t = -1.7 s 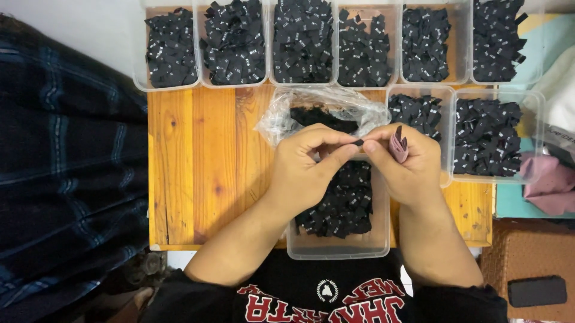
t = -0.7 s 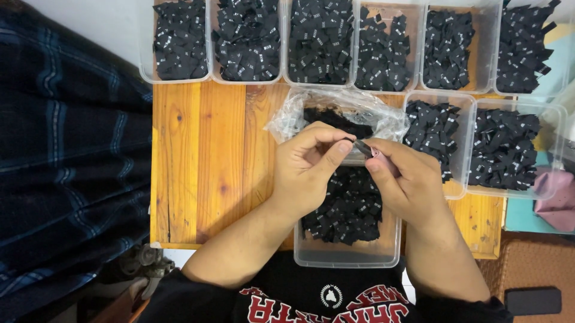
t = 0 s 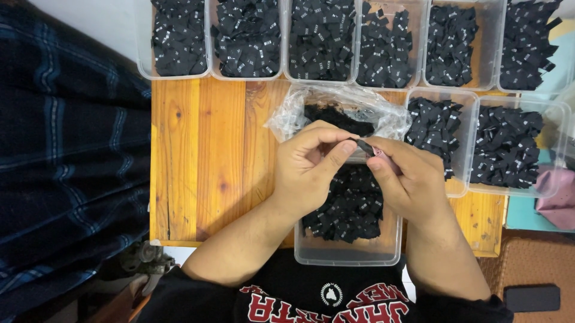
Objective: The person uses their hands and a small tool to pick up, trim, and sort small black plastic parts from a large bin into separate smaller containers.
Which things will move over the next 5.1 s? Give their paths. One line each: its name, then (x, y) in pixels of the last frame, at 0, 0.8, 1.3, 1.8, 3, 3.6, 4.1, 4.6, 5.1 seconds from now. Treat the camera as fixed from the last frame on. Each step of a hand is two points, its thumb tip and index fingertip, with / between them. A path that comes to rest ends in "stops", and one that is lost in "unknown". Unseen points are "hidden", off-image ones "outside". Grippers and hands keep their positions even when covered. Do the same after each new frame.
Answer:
pink-handled thread snips: (377, 153) (379, 153) (379, 154) (380, 156) (380, 158) (380, 159) (380, 158) (380, 158) (392, 154)
left hand: (354, 141)/(358, 136) (354, 142)/(360, 138) (359, 146)/(362, 139) (361, 150)/(363, 141) (362, 153)/(367, 142) (365, 153)/(367, 144) (365, 154)/(367, 145) (363, 154)/(365, 145) (346, 138)/(354, 130)
right hand: (366, 155)/(364, 144) (370, 152)/(366, 145) (370, 156)/(368, 146) (369, 157)/(367, 146) (370, 160)/(368, 152) (369, 164)/(368, 151) (368, 160)/(366, 151) (368, 158)/(367, 150) (382, 159)/(377, 141)

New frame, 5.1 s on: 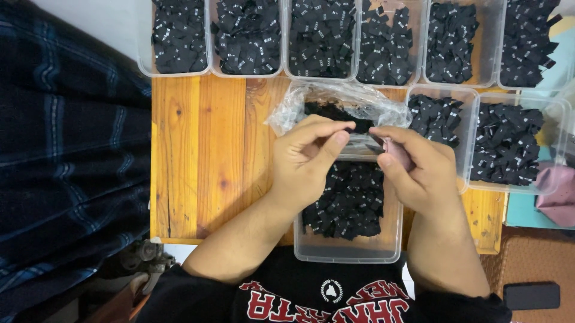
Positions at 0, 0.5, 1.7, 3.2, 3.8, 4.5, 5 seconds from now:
pink-handled thread snips: (391, 148) (380, 153) (400, 160) (406, 155) (382, 158) stops
small black label piece: (348, 130) (324, 119) (360, 143) (369, 149) (356, 146) stops
left hand: (345, 132)/(353, 124) (321, 119)/(320, 110) (352, 144)/(345, 136) (366, 151)/(367, 145) (354, 143)/(356, 140) stops
right hand: (381, 154)/(377, 136) (368, 154)/(369, 139) (372, 161)/(372, 145) (378, 154)/(378, 146) (367, 163)/(363, 147) (364, 171)/(364, 151) (360, 169)/(365, 152)

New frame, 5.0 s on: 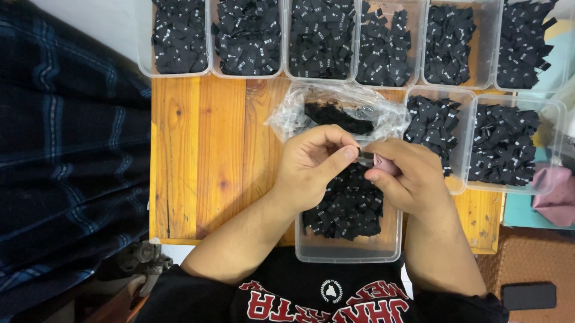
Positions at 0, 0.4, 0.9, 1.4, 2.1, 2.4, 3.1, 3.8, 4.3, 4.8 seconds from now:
right hand: (361, 170)/(366, 152) (364, 168)/(368, 156) (365, 165)/(371, 154) (372, 158)/(375, 151) (367, 160)/(370, 148) (368, 160)/(370, 148) (370, 158)/(369, 149) (371, 155)/(371, 148) (375, 156)/(373, 149) (366, 166)/(366, 153)

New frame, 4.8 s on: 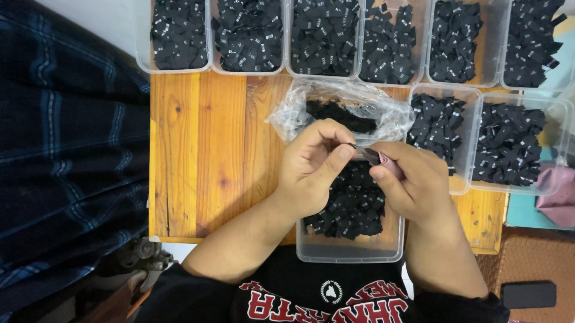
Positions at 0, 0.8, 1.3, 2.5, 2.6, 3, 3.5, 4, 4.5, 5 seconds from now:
left hand: (348, 144)/(352, 140) (353, 147)/(358, 144) (355, 147)/(358, 143) (359, 147)/(360, 143) (358, 146)/(360, 143) (359, 147)/(360, 145) stops

